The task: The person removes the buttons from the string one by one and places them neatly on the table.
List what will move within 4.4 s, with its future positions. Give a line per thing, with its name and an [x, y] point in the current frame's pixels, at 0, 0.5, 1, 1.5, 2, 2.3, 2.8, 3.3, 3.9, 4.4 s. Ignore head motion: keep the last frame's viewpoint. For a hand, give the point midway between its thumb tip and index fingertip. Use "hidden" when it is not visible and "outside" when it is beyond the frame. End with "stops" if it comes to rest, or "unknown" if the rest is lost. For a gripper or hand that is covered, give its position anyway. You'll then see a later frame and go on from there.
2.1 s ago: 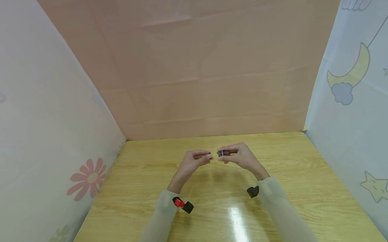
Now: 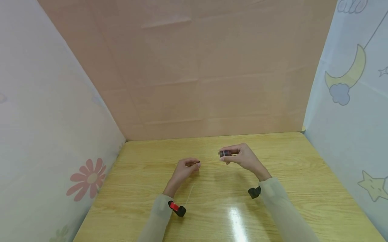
black button: [199, 163] [195, 165] [195, 166] [195, 167] [195, 168] [194, 168] [195, 168] [196, 171] [196, 171] hidden
left hand: [203, 165] [200, 168] [200, 168] [199, 170] [199, 171] [199, 170] [199, 169] [200, 166] [207, 162] [211, 160]

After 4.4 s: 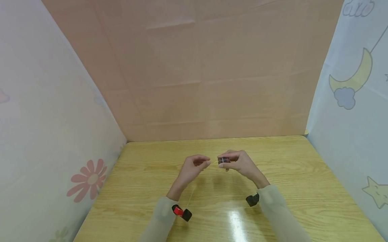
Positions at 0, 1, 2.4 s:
left hand: [214, 163] [222, 162] [221, 162]

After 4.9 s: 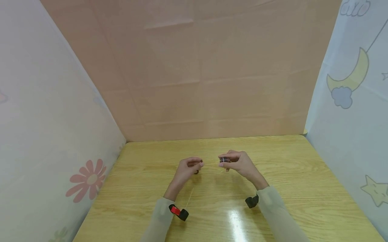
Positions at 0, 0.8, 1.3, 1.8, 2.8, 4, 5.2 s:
dark brown button: [201, 162] [195, 165] [189, 169] [187, 169] [187, 170] [188, 172] hidden
left hand: [206, 163] [198, 167] [193, 171] [191, 172] [192, 172] [198, 164] [214, 164]

